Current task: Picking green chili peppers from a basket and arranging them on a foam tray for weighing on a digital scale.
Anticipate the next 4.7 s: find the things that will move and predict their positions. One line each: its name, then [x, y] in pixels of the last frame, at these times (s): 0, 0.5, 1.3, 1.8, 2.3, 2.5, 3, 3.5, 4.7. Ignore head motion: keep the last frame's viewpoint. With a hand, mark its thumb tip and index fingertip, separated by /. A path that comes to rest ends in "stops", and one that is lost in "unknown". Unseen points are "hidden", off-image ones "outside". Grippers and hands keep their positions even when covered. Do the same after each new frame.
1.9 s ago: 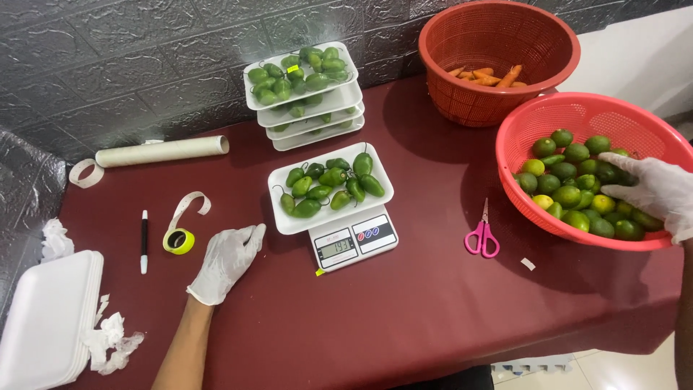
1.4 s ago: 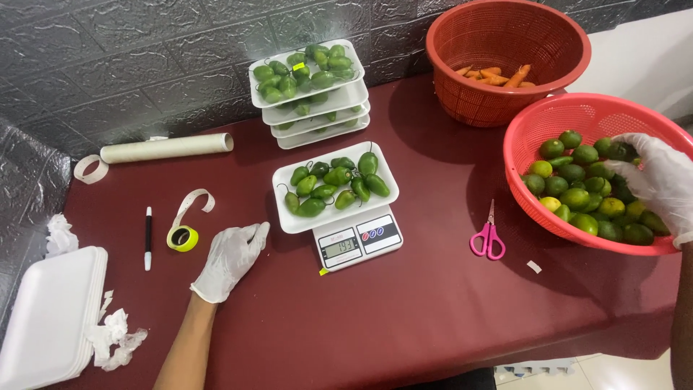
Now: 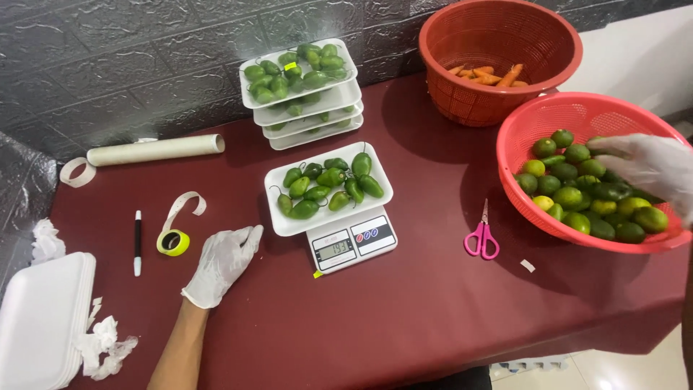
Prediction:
small green chili pepper: [552, 160] [551, 158] [524, 122] [368, 137] [336, 149] [334, 150] [326, 157] stops
left hand: [256, 230]/[243, 254] [259, 230]/[243, 254] [261, 228]/[238, 249] [264, 226]/[252, 251] [262, 225]/[251, 250] [262, 225]/[252, 250] [262, 225]/[249, 251] [262, 224]/[250, 251] [261, 219]/[263, 241]
right hand: [602, 157]/[591, 148] [564, 157]/[561, 155] [542, 122]/[544, 119] [392, 144]/[389, 131] [364, 147]/[362, 141] [358, 146]/[358, 140] [362, 135]/[351, 123] [371, 142]/[367, 129] [367, 144]/[366, 144]

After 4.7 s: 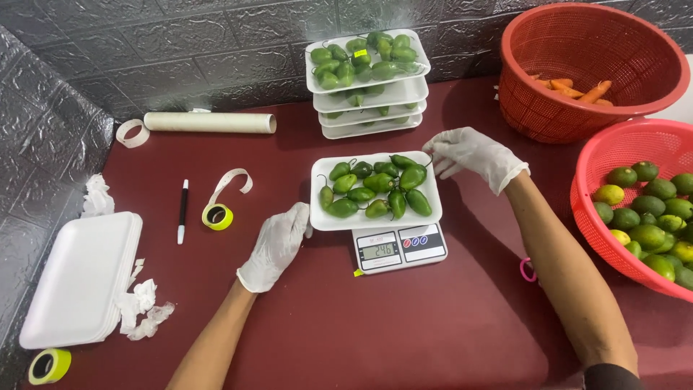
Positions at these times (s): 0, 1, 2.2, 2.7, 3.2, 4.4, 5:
small green chili pepper: [403, 161] [403, 161] [403, 161] [403, 161] [386, 175] [354, 162] [365, 169]
unwrapped white foam tray of green chilies: [376, 191] [375, 192] [372, 194] [373, 193] [352, 203] [321, 190] [323, 197]
white digital kitchen scale: [397, 230] [397, 230] [397, 230] [397, 230] [397, 230] [397, 212] [435, 208]
left hand: [308, 210]/[306, 232] [310, 212]/[315, 227] [304, 205]/[311, 231] [302, 207]/[317, 218] [295, 201]/[315, 214] [256, 194]/[267, 196] [259, 190]/[272, 192]
right hand: [429, 148]/[424, 148] [421, 165]/[415, 154] [436, 152]/[430, 153] [433, 158]/[430, 159] [412, 186]/[404, 178] [370, 282]/[346, 249] [388, 265]/[378, 234]

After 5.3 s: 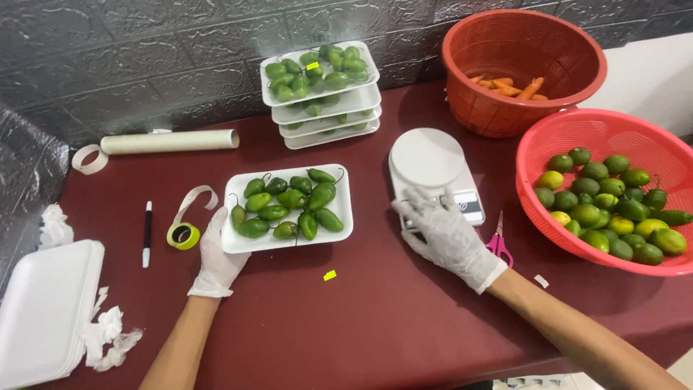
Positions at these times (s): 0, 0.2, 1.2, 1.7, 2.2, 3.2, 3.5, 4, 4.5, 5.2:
small green chili pepper: [321, 175] [320, 176] [323, 181] [346, 191] [348, 194] hidden hidden hidden hidden hidden
unwrapped white foam tray of green chilies: [288, 208] [286, 207] [288, 214] [312, 220] [321, 224] stops
white digital kitchen scale: [434, 180] [439, 176] [421, 123] [419, 115] stops
left hand: [224, 207]/[234, 209] [223, 210]/[234, 211] [223, 212]/[235, 211] [253, 221]/[266, 228] [257, 220]/[266, 241] [324, 251]/[302, 197] [326, 252]/[311, 203] [328, 252]/[324, 208] [332, 258]/[335, 221] [335, 252]/[328, 235]
right hand: [401, 236]/[395, 205] [411, 232]/[433, 190] [398, 170]/[413, 136] [396, 159]/[411, 126] [357, 204]/[352, 172] [334, 257]/[321, 197] [333, 258]/[320, 203] [332, 266]/[319, 205] [344, 220]/[325, 198] [337, 264]/[320, 205]

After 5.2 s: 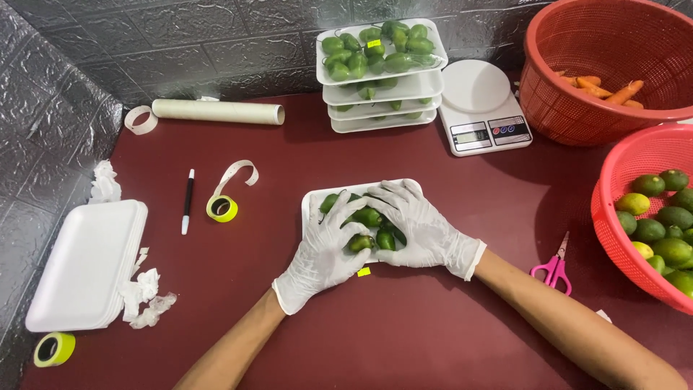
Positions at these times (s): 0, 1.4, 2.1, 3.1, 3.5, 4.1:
small green chili pepper: hidden hidden [380, 190] [401, 199] [443, 194] [449, 196]
unwrapped white foam tray of green chilies: [363, 221] [363, 221] [372, 236] [441, 236] [485, 232] [490, 234]
left hand: [370, 249]/[364, 231] [358, 237]/[344, 187] [319, 214]/[307, 236] [352, 257]/[344, 260] [343, 257]/[344, 269] [347, 257]/[344, 266]
right hand: [370, 262]/[360, 198] [368, 252]/[359, 199] [437, 218]/[437, 189] [478, 231]/[476, 193] [529, 230]/[522, 194] [435, 277]/[421, 243]

